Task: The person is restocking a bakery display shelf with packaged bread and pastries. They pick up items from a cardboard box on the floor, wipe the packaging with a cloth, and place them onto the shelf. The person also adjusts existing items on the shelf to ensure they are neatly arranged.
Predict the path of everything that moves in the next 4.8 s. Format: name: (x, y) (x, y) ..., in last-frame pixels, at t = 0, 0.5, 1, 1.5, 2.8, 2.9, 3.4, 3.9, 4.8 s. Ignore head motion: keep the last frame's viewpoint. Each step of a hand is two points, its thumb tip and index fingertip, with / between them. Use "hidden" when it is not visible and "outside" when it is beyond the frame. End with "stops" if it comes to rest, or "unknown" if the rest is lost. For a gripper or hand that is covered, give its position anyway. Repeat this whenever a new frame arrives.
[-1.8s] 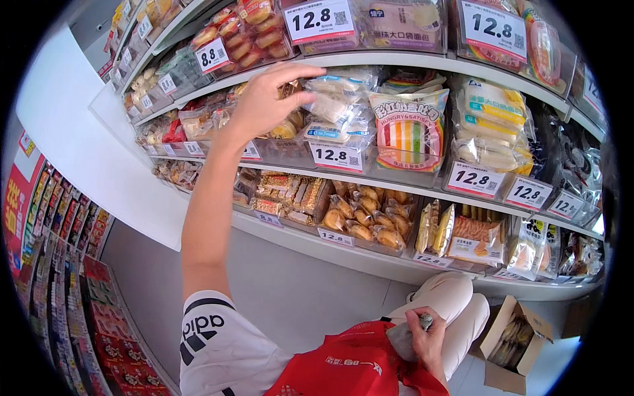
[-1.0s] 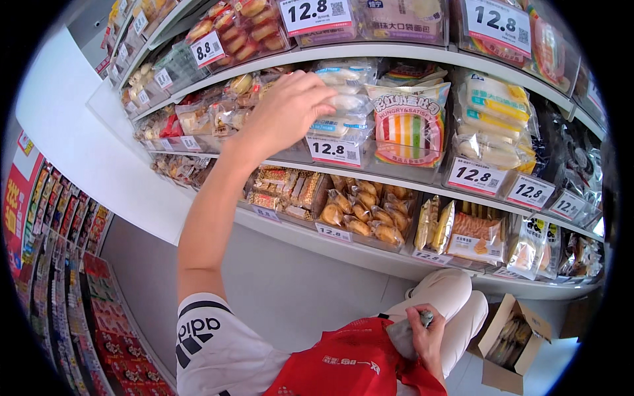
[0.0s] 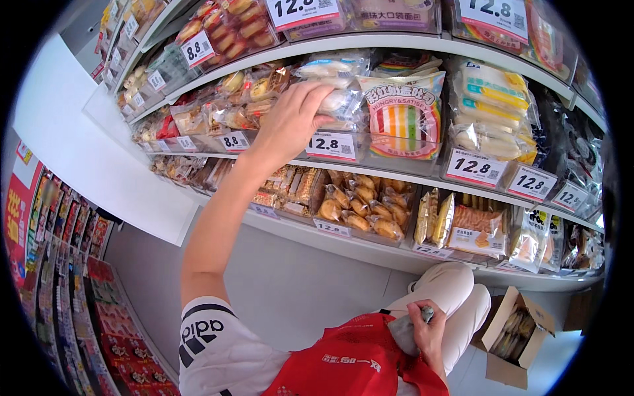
white bread packet with blue label: (334, 101) (336, 100) (348, 94) (354, 85) (350, 94) stops
left hand: (326, 119)/(331, 88) (336, 120)/(337, 78) (364, 122)/(339, 60) (364, 102)/(343, 59) (353, 94)/(336, 61) (356, 92)/(336, 58) (356, 87)/(337, 54) (336, 86)/(323, 59) (346, 95)/(332, 63)
right hand: (412, 306)/(412, 308) (413, 306)/(413, 309) (415, 307)/(415, 309) (418, 303)/(419, 306) (422, 308)/(422, 311) (422, 308)/(422, 311) (422, 307)/(422, 311) (426, 308)/(425, 312) (426, 310)/(425, 315)

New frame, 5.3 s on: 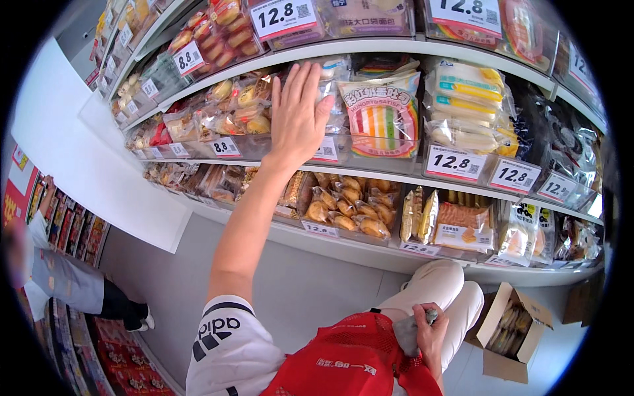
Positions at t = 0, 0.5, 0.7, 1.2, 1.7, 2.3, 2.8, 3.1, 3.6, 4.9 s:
grey cloth: (409, 332) (419, 332) (428, 330) (485, 352) (477, 334) (487, 331) (456, 389) (449, 392) (461, 389) (499, 341)
cardboard box of packaged bread: (511, 331) (511, 331) (511, 331) (511, 331) (510, 331) (511, 336) (498, 364) (491, 369) (493, 358) (506, 339)
left hand: (330, 97)/(316, 67) (307, 104)/(293, 75) (296, 136)/(283, 105) (431, 338)/(448, 326) (427, 341)/(438, 333) (432, 335)/(439, 329) (474, 371)/(485, 363) (463, 383)/(466, 375) (487, 326)/(491, 326) (490, 319)/(514, 307)
right hand: (418, 307)/(418, 311) (430, 307)/(428, 312) (443, 305)/(439, 309) (502, 336)/(504, 334) (472, 336)/(481, 338) (484, 337)/(483, 336) (458, 390)/(456, 391) (449, 394)/(448, 394) (462, 391)/(462, 389) (503, 335)/(510, 338)

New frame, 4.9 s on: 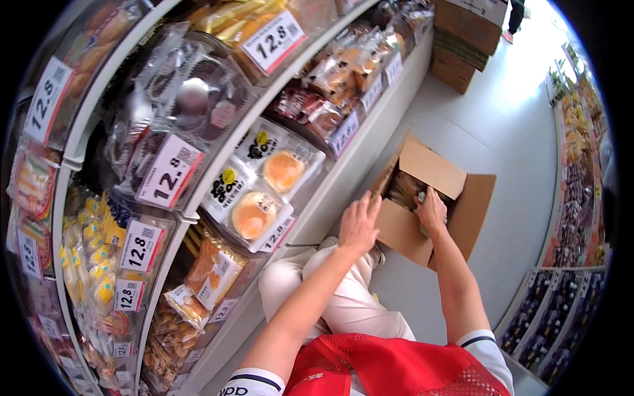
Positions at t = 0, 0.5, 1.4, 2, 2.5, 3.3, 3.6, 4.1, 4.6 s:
grey cloth: (422, 206) (452, 184) (423, 231) (428, 267) (425, 264) (421, 273) (417, 267) (422, 239) (424, 227)
cardboard box of packaged bread: (421, 203) (422, 196) (426, 205) (420, 205) (419, 204) (415, 200) (412, 196) (409, 187) (408, 177)
left hand: (376, 228)/(378, 195) (374, 228)/(376, 195) (387, 261)/(394, 231) (383, 264)/(392, 234) (388, 246)/(389, 226) (389, 229)/(363, 214) (388, 221)/(364, 209) (377, 212)/(363, 194) (378, 206)/(369, 188)
right hand: (418, 200)/(429, 189) (448, 165)/(453, 162) (412, 221)/(432, 192) (429, 243)/(433, 230) (426, 244)/(445, 235) (424, 244)/(422, 249) (418, 240)/(419, 242) (422, 214)/(428, 206) (424, 202)/(430, 195)

